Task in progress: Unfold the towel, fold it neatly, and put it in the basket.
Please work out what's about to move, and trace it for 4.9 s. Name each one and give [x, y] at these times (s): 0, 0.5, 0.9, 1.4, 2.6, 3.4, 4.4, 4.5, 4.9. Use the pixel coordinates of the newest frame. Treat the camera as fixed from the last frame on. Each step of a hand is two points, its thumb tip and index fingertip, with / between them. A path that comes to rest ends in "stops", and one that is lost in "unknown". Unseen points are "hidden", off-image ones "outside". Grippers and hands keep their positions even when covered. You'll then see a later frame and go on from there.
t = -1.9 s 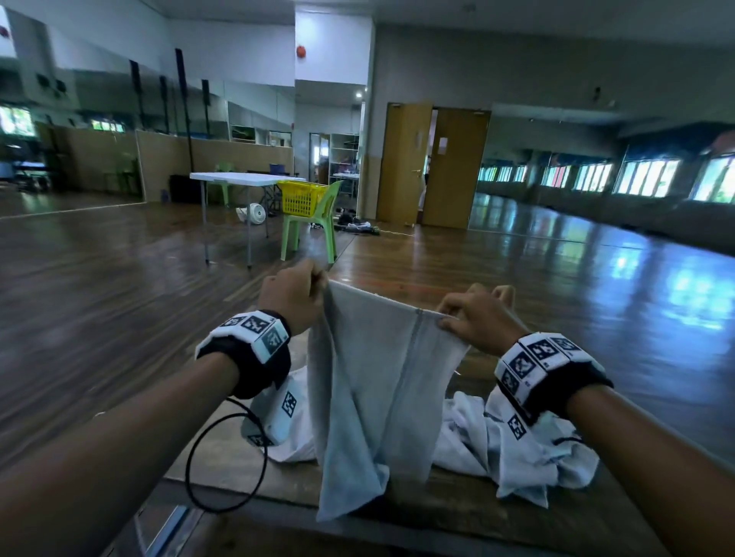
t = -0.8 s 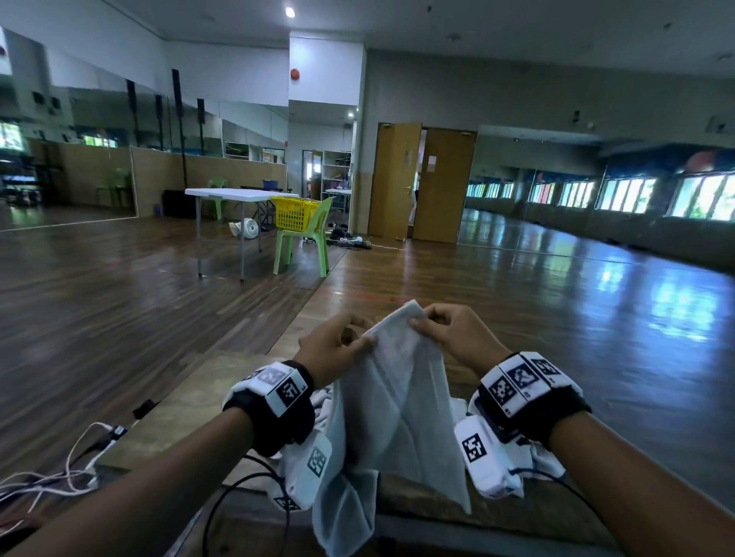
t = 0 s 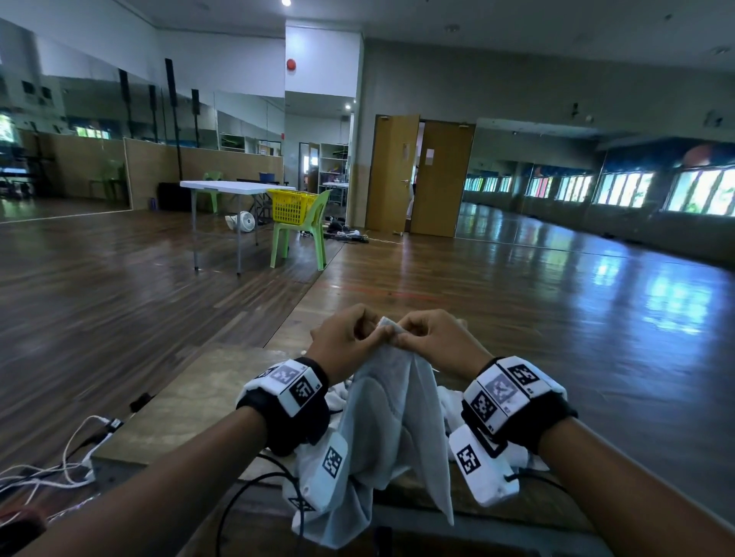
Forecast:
white towel with checkered stripe: [387, 419] [362, 400] [360, 365] [378, 272] [392, 342] [378, 457] [380, 453] [378, 453] [383, 445]
left hand: [392, 326]/[380, 330] [331, 293]/[325, 302] [284, 243]/[278, 251] [249, 54]/[244, 62] [308, 205]/[308, 203] [296, 473]/[298, 476] [295, 475]/[297, 479] [296, 475]/[301, 477] [304, 456]/[309, 459]
right hand: [383, 337]/[390, 344] [434, 368]/[437, 372] [480, 284]/[482, 287] [542, 87]/[543, 91] [485, 217]/[484, 219] [461, 518]/[455, 511] [469, 510]/[460, 501] [468, 520]/[458, 508] [460, 483]/[453, 479]

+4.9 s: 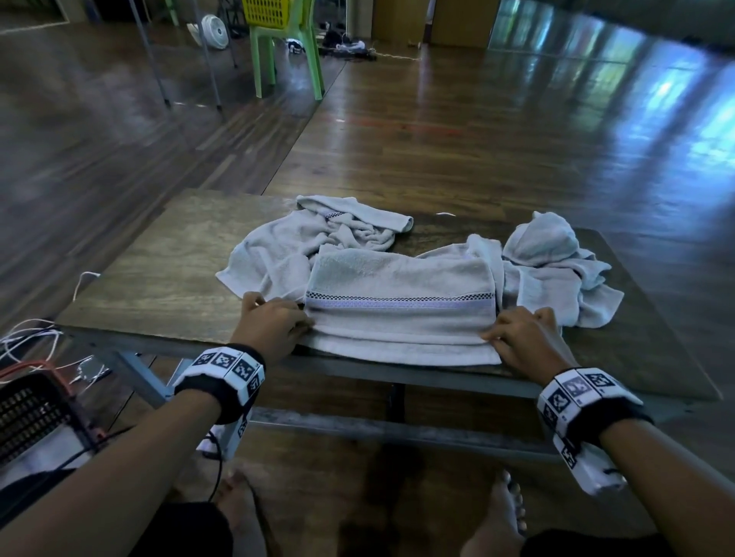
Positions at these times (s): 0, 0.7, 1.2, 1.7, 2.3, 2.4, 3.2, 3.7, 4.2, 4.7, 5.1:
white towel with checkered stripe: [402, 306] [399, 313] [400, 312] [400, 303] [416, 266] [415, 256] [397, 282] [396, 308] [393, 321] stops
left hand: [306, 319]/[313, 321] [298, 344]/[299, 344] [289, 384]/[297, 355] [298, 348]/[298, 341] [258, 222]/[265, 208] [252, 193]/[260, 180] [295, 226]/[297, 221] [304, 329]/[304, 328] [294, 276]/[293, 277] [290, 363]/[291, 355] [294, 381]/[292, 358]
right hand: [492, 343]/[483, 338] [503, 379]/[494, 369] [496, 394]/[494, 370] [505, 369]/[505, 355] [591, 249]/[586, 237] [614, 222]/[600, 213] [522, 255]/[519, 247] [494, 357]/[488, 348] [502, 293]/[502, 288] [502, 378]/[498, 365] [496, 388]/[491, 363]

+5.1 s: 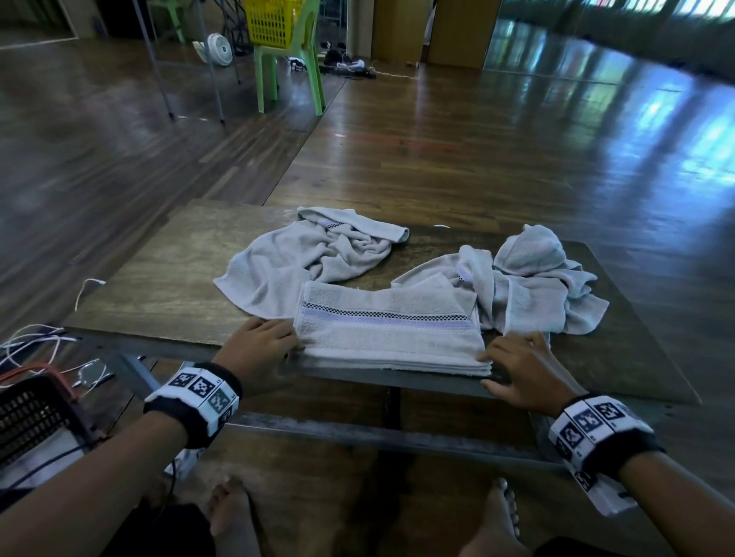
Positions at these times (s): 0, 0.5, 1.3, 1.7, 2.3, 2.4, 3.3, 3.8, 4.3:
white towel with checkered stripe: [389, 328] [390, 322] [381, 340] [383, 347] [358, 335] [362, 333] [347, 325] [364, 310] [346, 320]
left hand: [294, 383]/[293, 361] [292, 351]/[292, 339] [291, 290]/[289, 288] [343, 322]/[340, 290] [323, 318]/[308, 289] [328, 319]/[317, 294] [432, 384]/[427, 371] [399, 334]/[405, 325] [336, 328]/[329, 323]
right hand: [487, 391]/[482, 367] [495, 365]/[491, 352] [477, 300]/[471, 296] [427, 322]/[426, 300] [410, 339]/[413, 314] [424, 328]/[427, 306] [442, 304]/[444, 300] [462, 280]/[456, 279] [403, 276]/[395, 268]

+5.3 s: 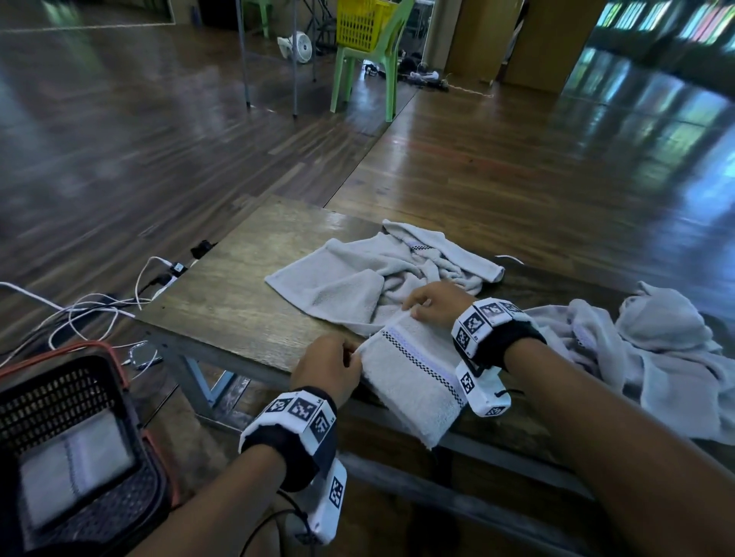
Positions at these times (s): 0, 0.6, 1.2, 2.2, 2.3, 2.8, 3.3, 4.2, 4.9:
white towel with checkered stripe: [416, 373] [481, 422] [473, 425] [481, 418] [481, 417] [477, 415] [480, 418] [533, 434] [177, 412]
left hand: [361, 351]/[358, 357] [448, 363]/[434, 373] [441, 354]/[434, 355] [476, 394]/[466, 357] [474, 390]/[463, 352] [441, 371]/[435, 346] [441, 389]/[429, 404] [473, 385]/[468, 379] [44, 333]/[61, 298]
right hand: [413, 310]/[405, 309] [515, 376]/[524, 384] [525, 388]/[528, 387] [506, 394]/[510, 366] [505, 395]/[509, 365] [527, 398]/[531, 375] [527, 415]/[547, 444] [606, 427]/[593, 413] [328, 301]/[309, 300]

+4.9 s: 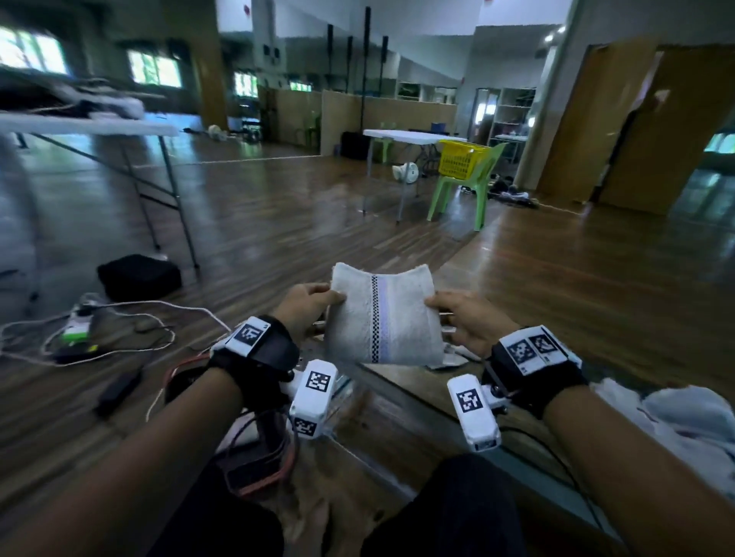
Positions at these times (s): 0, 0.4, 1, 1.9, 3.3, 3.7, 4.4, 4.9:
white towel with checkered stripe: [382, 317] [248, 350] [228, 416] stops
left hand: [345, 294]/[344, 288] [207, 342]/[207, 333] [196, 422]/[204, 421] [205, 417]/[198, 414] [228, 324]/[219, 331] [300, 296]/[285, 299] [430, 341]/[418, 339] [428, 363]/[431, 354]
right hand: [427, 302]/[420, 300] [288, 330]/[280, 329] [253, 398]/[251, 402] [246, 403]/[251, 400] [255, 327]/[267, 332] [347, 300]/[359, 301] [503, 351]/[503, 355] [456, 374]/[450, 365]

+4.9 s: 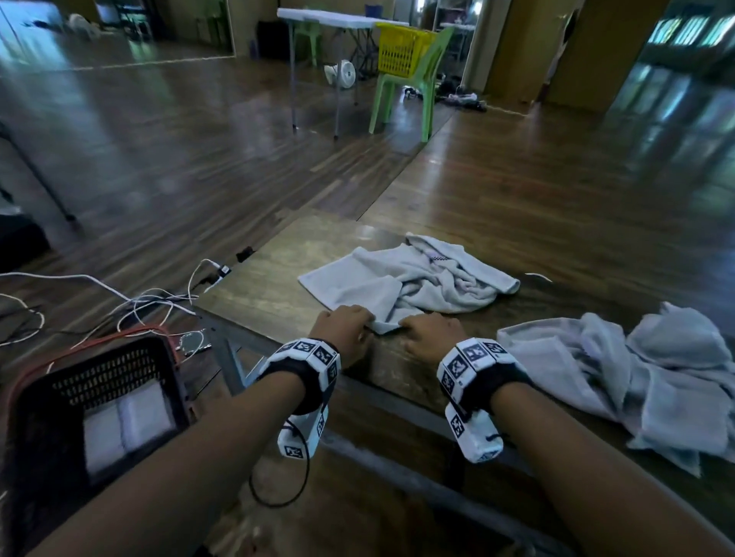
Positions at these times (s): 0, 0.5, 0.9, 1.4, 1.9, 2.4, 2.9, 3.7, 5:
white towel with checkered stripe: [404, 279] [404, 282] [401, 291] [409, 291] [414, 303] [379, 340] [433, 380] [458, 348] [463, 409]
left hand: [369, 330]/[372, 315] [366, 324]/[373, 323] [357, 341]/[353, 327] [369, 324]/[360, 324] [372, 301]/[369, 307] [277, 255]/[278, 249] [447, 279]/[439, 287] [466, 284]/[447, 237] [524, 252]/[502, 258]
right hand: [407, 340]/[399, 326] [410, 334]/[408, 333] [398, 334]/[402, 335] [420, 330]/[420, 333] [417, 330]/[423, 326] [494, 310]/[494, 316] [482, 286]/[485, 284] [550, 237]/[548, 234] [529, 267]/[525, 265]

